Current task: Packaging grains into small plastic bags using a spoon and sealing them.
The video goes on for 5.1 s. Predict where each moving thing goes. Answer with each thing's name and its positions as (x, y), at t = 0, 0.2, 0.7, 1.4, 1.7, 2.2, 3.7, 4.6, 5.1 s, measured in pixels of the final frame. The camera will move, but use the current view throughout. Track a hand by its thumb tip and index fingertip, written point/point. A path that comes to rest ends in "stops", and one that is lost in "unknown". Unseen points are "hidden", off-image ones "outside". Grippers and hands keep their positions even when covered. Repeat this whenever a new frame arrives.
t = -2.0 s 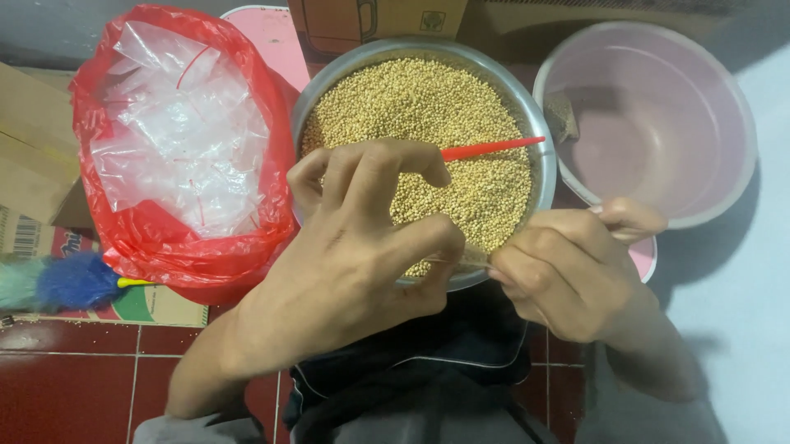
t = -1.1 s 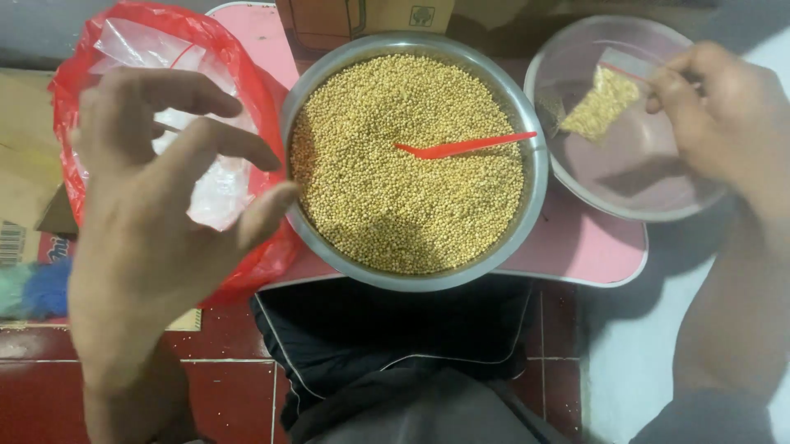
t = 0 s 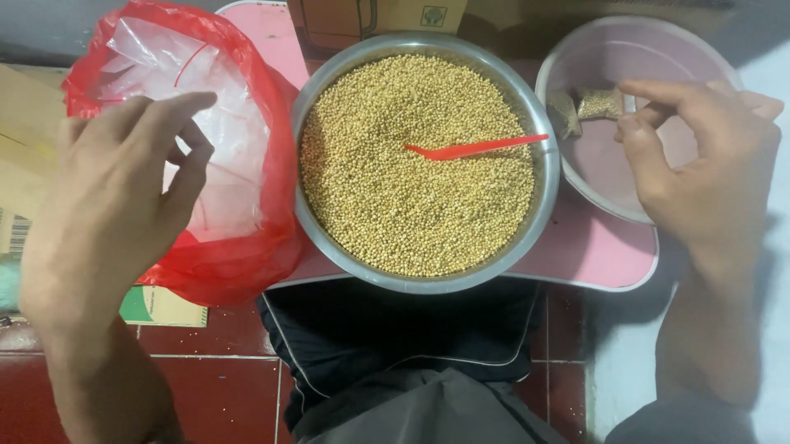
red plastic spoon: (476, 147) (476, 147) (476, 147) (476, 147) (476, 147) (476, 147) (485, 95) (458, 128) (453, 68)
small clear zip bag: hidden hidden (420, 130) (447, 129) (440, 158) (433, 166) (413, 151) (386, 140) (393, 139)
left hand: (195, 157)/(207, 98) (127, 132)/(108, 41) (390, 119)/(373, 31) (466, 182)/(439, 78) (458, 163)/(423, 108) (458, 170)/(419, 111) (447, 174)/(400, 111) (422, 155)/(371, 104) (424, 151)/(375, 108)
right hand: (632, 126)/(626, 88) (603, 103)/(597, 59) (438, 138)/(432, 108) (481, 137)/(475, 126) (469, 161)/(460, 142) (480, 133)/(470, 116) (521, 94)/(516, 89) (493, 133)/(477, 128) (530, 101)/(511, 69)

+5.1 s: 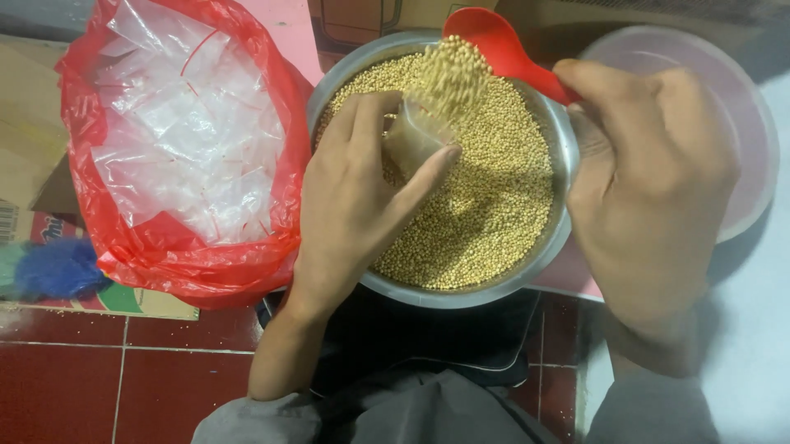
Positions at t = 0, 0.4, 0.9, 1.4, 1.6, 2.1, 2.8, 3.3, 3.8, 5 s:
red plastic spoon: (528, 70) (470, 146) (528, 73) (460, 131) (482, 105) (552, 29) (516, 78) (471, 132) (512, 79) (474, 111)
right hand: (573, 106)/(561, 70) (500, 145)/(481, 135) (573, 100)/(557, 60) (503, 136)/(466, 118) (520, 115)/(489, 93) (629, 64)/(590, 15) (551, 108)/(533, 65) (530, 136)/(490, 112) (555, 105)/(533, 67) (525, 112)/(488, 95)

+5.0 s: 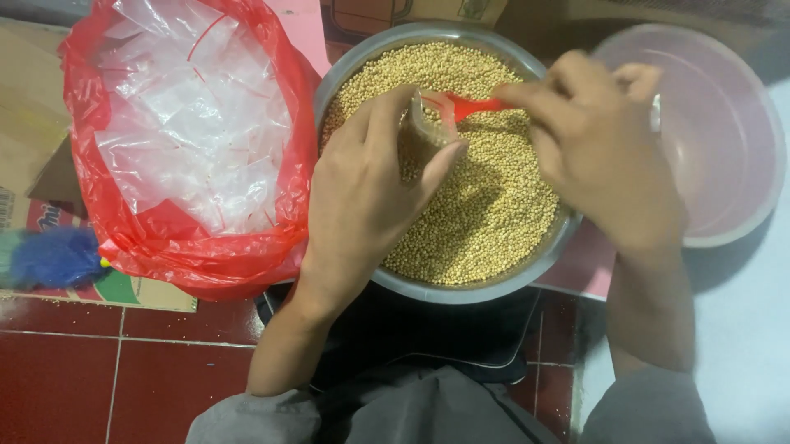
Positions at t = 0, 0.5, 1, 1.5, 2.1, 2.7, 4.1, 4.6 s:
red plastic spoon: (481, 105) (485, 110) (490, 117) (495, 125) stops
small clear zip bag: (428, 127) (444, 139) (459, 151) (465, 158) (471, 158) (479, 209) (710, 90) (638, 140)
left hand: (455, 146)/(408, 87) (463, 167)/(427, 101) (447, 145)/(436, 120) (460, 152)/(456, 139) (450, 144)/(439, 145) (485, 202)/(484, 191) (203, 116)/(196, 81) (196, 123)/(216, 86)
right hand: (532, 108)/(496, 90) (472, 157)/(459, 139) (481, 137)/(471, 121) (469, 143)/(474, 146) (488, 155)/(504, 141) (499, 212)/(506, 204) (748, 85)/(741, 88) (759, 94)/outside

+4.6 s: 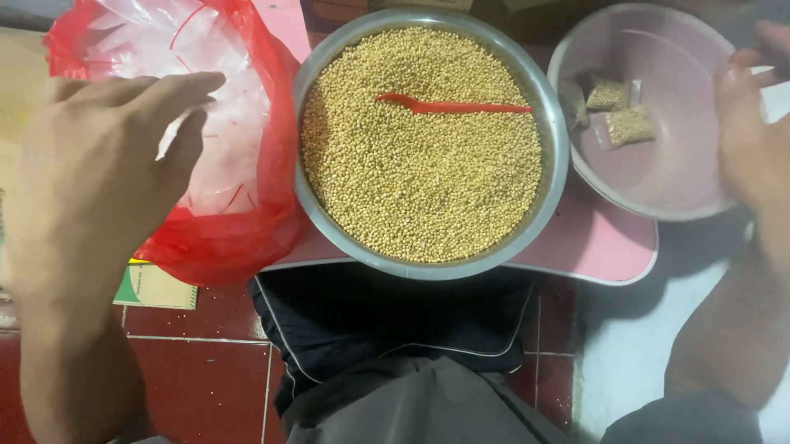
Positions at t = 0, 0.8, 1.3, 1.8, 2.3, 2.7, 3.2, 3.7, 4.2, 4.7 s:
red plastic spoon: (454, 107) (454, 107) (454, 107) (469, 53) (442, 99) (516, 29) (439, 112) (486, 45) (439, 96) (474, 28)
small clear zip bag: hidden (460, 67) (433, 118) (428, 126) (409, 118) (401, 110) (401, 105) (401, 108) (398, 104) (394, 110)
left hand: (188, 115)/(206, 80) (471, 131)/(440, 1) (448, 129)/(420, 64) (452, 151)/(422, 79) (434, 142)/(402, 67) (424, 130)/(391, 67) (424, 125)/(389, 67) (423, 124)/(385, 72) (420, 123)/(378, 69) (416, 122)/(373, 69)
right hand: (738, 75)/(769, 36) (468, 79)/(465, 72) (480, 91)/(472, 66) (549, 52)/(507, 44) (480, 97)/(455, 101) (584, 40)/(573, 11) (470, 109)/(456, 112) (553, 60)/(541, 36) (478, 95)/(461, 87) (545, 46)/(526, 19)

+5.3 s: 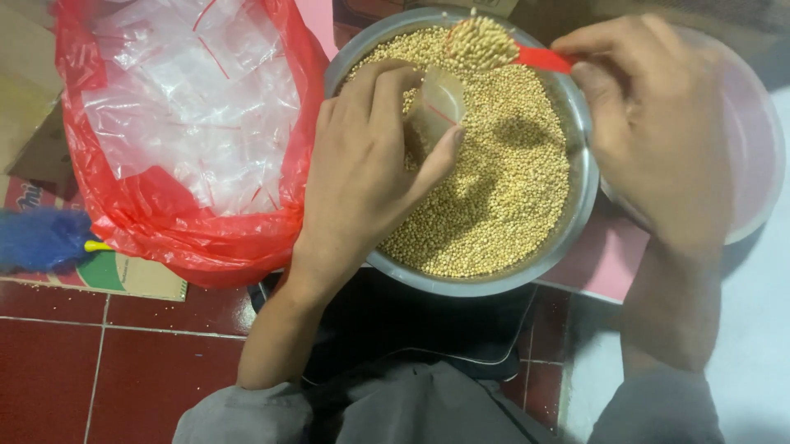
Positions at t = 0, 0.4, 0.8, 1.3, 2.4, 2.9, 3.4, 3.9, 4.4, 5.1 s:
red plastic spoon: (536, 57) (486, 114) (549, 57) (488, 107) (579, 22) (528, 61) (484, 122) hidden hidden (507, 116)
small clear zip bag: (434, 109) (436, 108) (436, 111) (436, 107) (437, 117) (435, 114) (437, 113) (456, 131) (453, 133) (452, 147)
left hand: (457, 132)/(416, 76) (457, 131)/(415, 76) (459, 131)/(417, 78) (458, 131)/(419, 76) (455, 132)/(414, 77) (454, 132)/(416, 80) (455, 137)/(414, 81) (468, 160)/(441, 86) (459, 148)/(444, 103) (455, 169)/(435, 124)
right hand: (583, 66)/(567, 48) (519, 110)/(500, 103) (580, 66)/(580, 47) (529, 110)/(506, 100) (637, 37)/(632, 9) (573, 72)/(567, 57) (507, 112)/(478, 100) (503, 136)/(465, 118) (516, 140)/(470, 134) (524, 147)/(469, 145)

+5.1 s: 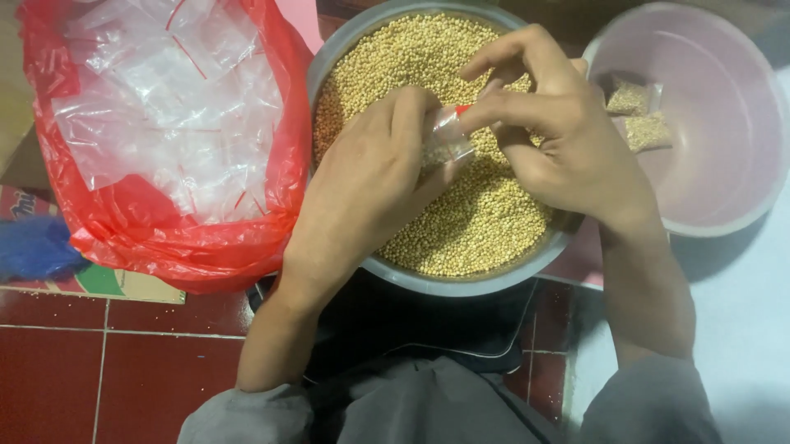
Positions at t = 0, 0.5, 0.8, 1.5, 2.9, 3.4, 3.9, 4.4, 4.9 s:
small clear zip bag: (444, 138) (444, 129) (459, 108) (495, 129) (542, 170) (639, 118) (701, 85) stops
left hand: (447, 160)/(425, 115) (462, 163)/(433, 85) (463, 149)/(447, 51) (470, 138)/(480, 71) (410, 184)/(415, 157) (202, 112)/(200, 76) (219, 114)/(216, 75) (141, 35)/(136, 37) (560, 146)/(582, 193)
right hand: (518, 137)/(461, 136) (478, 149)/(477, 119) (492, 102)/(503, 97) (510, 112)/(546, 74) (583, 105)/(627, 68) unknown

